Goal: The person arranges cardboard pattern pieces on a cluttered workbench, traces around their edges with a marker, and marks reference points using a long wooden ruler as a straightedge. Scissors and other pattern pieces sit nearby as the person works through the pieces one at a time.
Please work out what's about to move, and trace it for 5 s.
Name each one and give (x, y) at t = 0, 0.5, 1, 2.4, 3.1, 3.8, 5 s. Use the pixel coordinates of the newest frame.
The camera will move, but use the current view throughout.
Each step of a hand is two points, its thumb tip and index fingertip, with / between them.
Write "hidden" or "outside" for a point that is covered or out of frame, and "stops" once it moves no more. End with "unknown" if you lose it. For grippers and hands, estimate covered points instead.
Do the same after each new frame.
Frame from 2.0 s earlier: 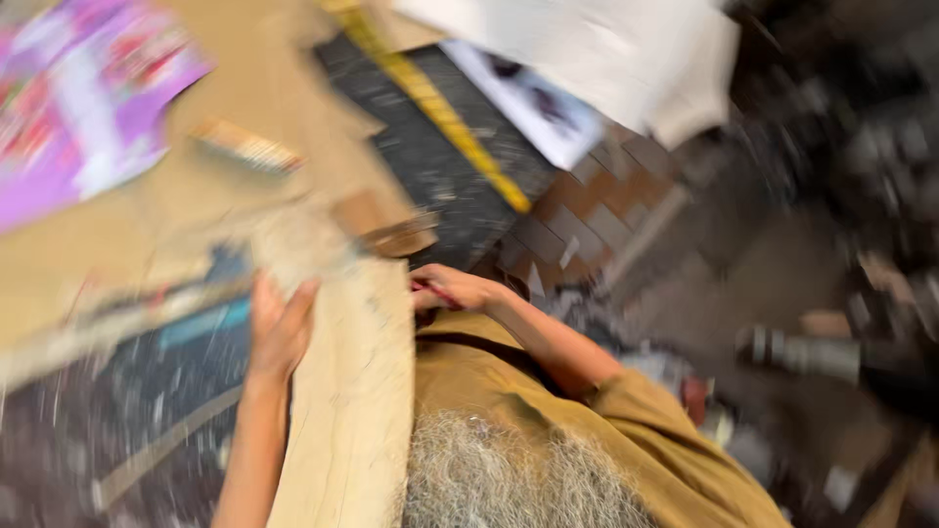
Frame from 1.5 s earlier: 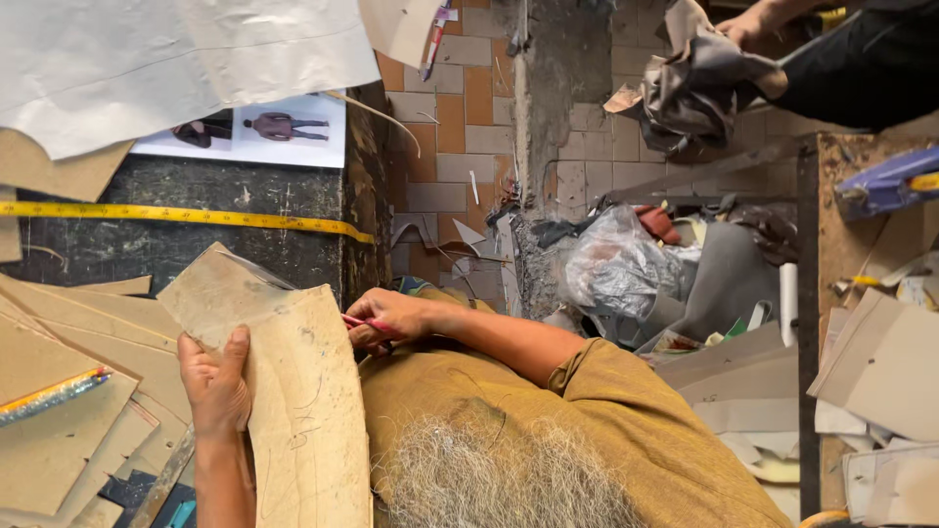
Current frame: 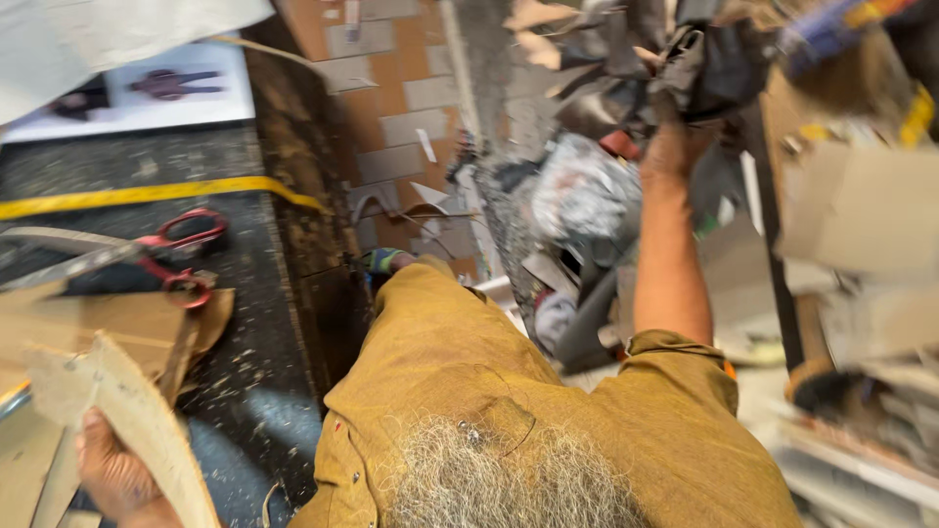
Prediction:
long cardboard pattern with handwriting: (147, 433) (191, 333) (264, 202) (386, 457) outside (311, 487) (311, 473)
red-handled scissors: (139, 252) (139, 252) (139, 252) (139, 252) (139, 252) (136, 234) (237, 298)
bundle of dark leather scraps: (668, 66) (853, 211) outside hidden hidden hidden hidden
left hand: (92, 416)/(112, 393) (194, 313)/(201, 294) (285, 195)/(280, 182) (314, 330)/(274, 309) (186, 488)/(141, 497) (142, 501)/(109, 526) (124, 466)/(73, 494)
right hand: (653, 86)/(697, 57) outside outside (321, 266)/(319, 268) (197, 354)/(198, 346) (177, 250)/(181, 243) (254, 318)/(238, 319)

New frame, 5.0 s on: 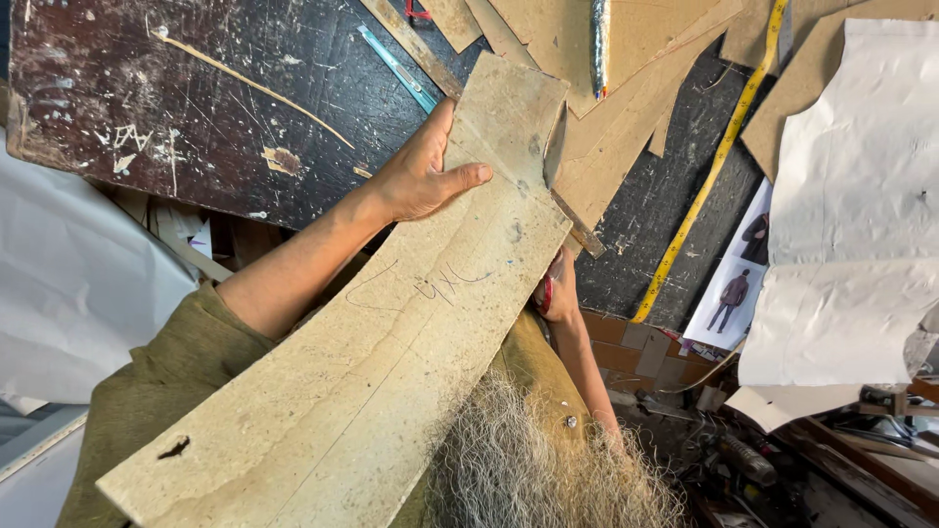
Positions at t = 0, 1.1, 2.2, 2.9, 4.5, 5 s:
long cardboard pattern with handwriting: (389, 315) (401, 333) outside (293, 124) (40, 65) (120, 149)
red-handled scissors: (550, 264) hidden (669, 199) stops
yellow utility knife wrapped in tape: (600, 44) (600, 44) (600, 44) (603, 8) (634, 6) (634, 6)
left hand: (494, 177)/(488, 101) (513, 195)/(514, 131) outside (185, 106)/(169, 88) outside (227, 137)/(159, 24)
right hand: (525, 263)/(526, 235) (524, 250)/(525, 234) (444, 182)/(493, 118) (611, 54)/(635, 16) (220, 247)/(221, 227) (293, 79)/(270, 19)

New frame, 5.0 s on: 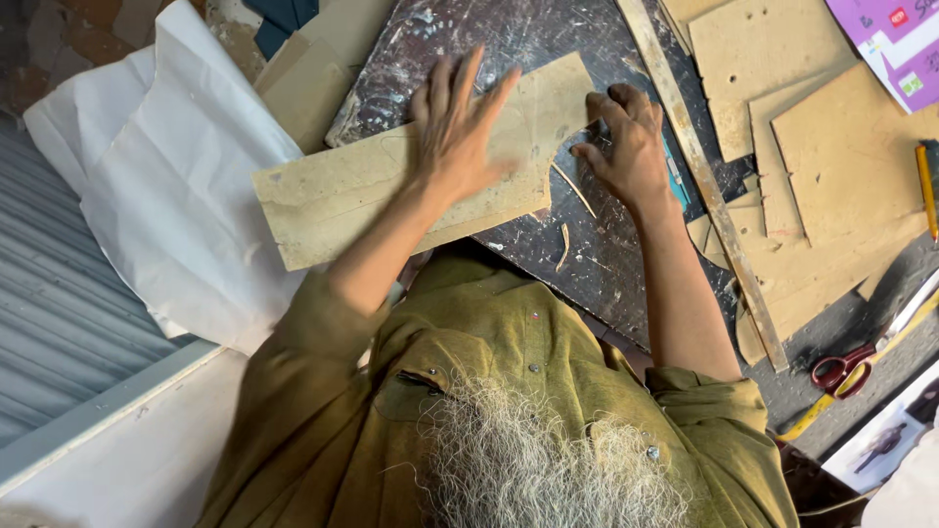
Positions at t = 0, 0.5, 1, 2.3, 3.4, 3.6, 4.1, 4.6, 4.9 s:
long cardboard pattern with handwriting: (418, 169) (436, 109) (471, 86) (467, 102) (474, 131) (470, 127) (464, 131) (472, 129) (471, 136)
long plain cardboard pattern: (468, 196) (468, 196) (505, 144) (512, 187) hidden hidden hidden hidden hidden
left hand: (504, 181)/(504, 82) (400, 149)/(470, 133) (408, 133)/(489, 99) (323, 99)/(275, 65) (335, 118)/(317, 74) (332, 115)/(311, 72) (319, 136)/(262, 111) (383, 157)/(338, 161) (383, 163)/(341, 168)
right hand: (581, 150)/(594, 102) (598, 144)/(609, 136) (577, 192)/(583, 193) (656, 146)/(664, 125) (644, 164)/(647, 155) (646, 164)/(642, 164) (645, 171)/(639, 170) (654, 180)/(640, 178) (654, 178)/(639, 175)

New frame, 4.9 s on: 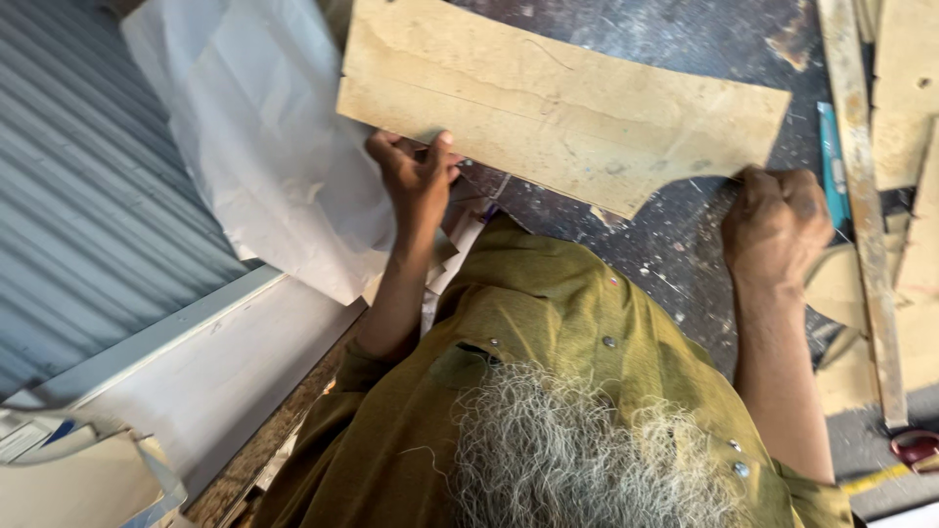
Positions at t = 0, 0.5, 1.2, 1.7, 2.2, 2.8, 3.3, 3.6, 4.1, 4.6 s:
long cardboard pattern with handwriting: (550, 110) (532, 106) (528, 101) (545, 106) (535, 82) (599, 135) (575, 84) (571, 79) (575, 70) (576, 72)
left hand: (446, 133)/(402, 132) (444, 131)/(399, 132) (444, 125)/(397, 122) (443, 126)/(399, 122) (460, 120)/(384, 88) (574, 191)/(600, 159) (604, 111)/(591, 83) (615, 105)/(584, 89) (611, 96)/(580, 90) (600, 92)/(576, 90)
right hand: (769, 185)/(751, 178) (767, 176)/(749, 180) (769, 186)/(750, 179) (759, 186)/(747, 177) (757, 183)/(776, 173) (925, 267)/outside outside outside outside outside

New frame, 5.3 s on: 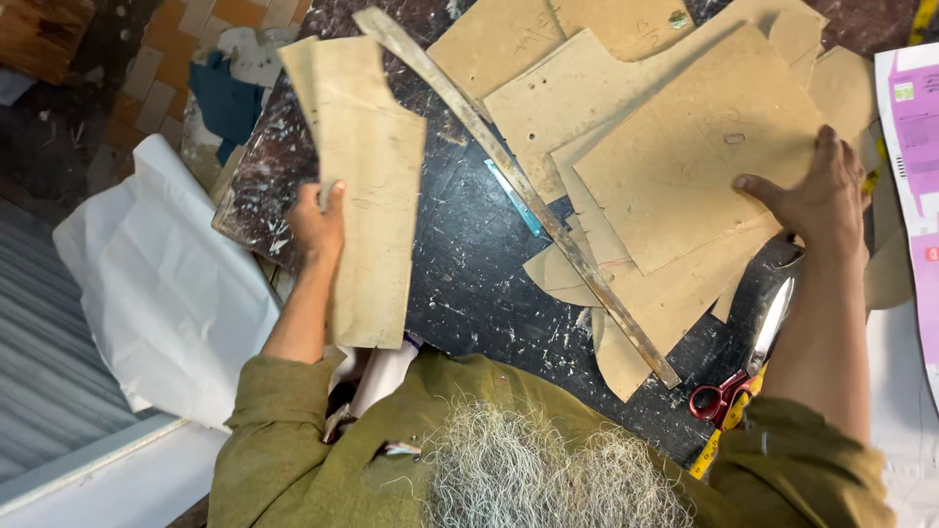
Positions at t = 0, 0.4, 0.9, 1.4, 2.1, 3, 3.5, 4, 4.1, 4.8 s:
long cardboard pattern with handwriting: (370, 191) (324, 269) stops
long plain cardboard pattern: (298, 66) (253, 63) (253, 63) (253, 63) hidden hidden hidden hidden hidden hidden
squarish cardboard pattern with oval mark: (701, 147) (704, 152) (805, 170) (902, 317) (649, 344) stops
L-shaped cardboard pattern with punched holes: (558, 95) (558, 95) (595, 82) (341, 113) (338, 187) (348, 201) (348, 220) (356, 214) (355, 212) (352, 200)
rectangular cardboard pattern with one hole: (584, 198) (584, 198) (594, 180) (683, 159) (698, 155) (560, 257) (529, 289) stops
left hand: (339, 179)/(324, 189) (466, 122)/(440, 83) (556, 91)/(531, 78) (338, 201)/(328, 174) (398, 259)/(388, 252) (384, 273)/(379, 267) (382, 276)/(375, 278) (387, 272)/(391, 242) (384, 270)/(408, 240) (394, 279)/(418, 241)
right hand: (740, 195)/(833, 133) (741, 192)/(847, 116) (916, 221)/outside outside (747, 209)/(801, 158) (639, 311)/(671, 280) (622, 303)/(646, 268) stops

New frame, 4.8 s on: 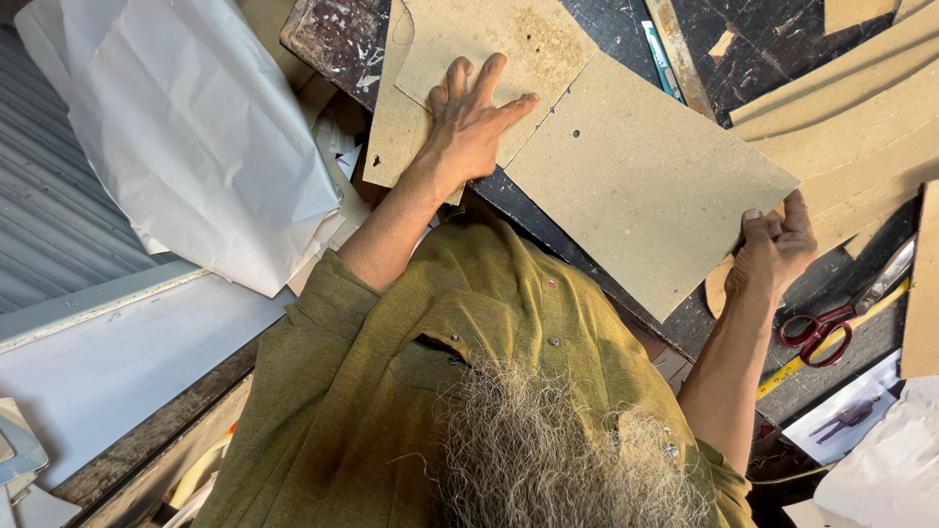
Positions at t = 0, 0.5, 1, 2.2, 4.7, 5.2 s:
left hand: (488, 146)/(530, 102) (517, 168)/(538, 117) (523, 171)/(531, 118) (503, 170)/(516, 114) (496, 139)/(488, 77) (565, 194)/(572, 177)
right hand: (746, 216)/(783, 185) (779, 221)/(807, 204) (644, 71)/(647, 59) (856, 390)/outside outside (729, 257)/(729, 257)

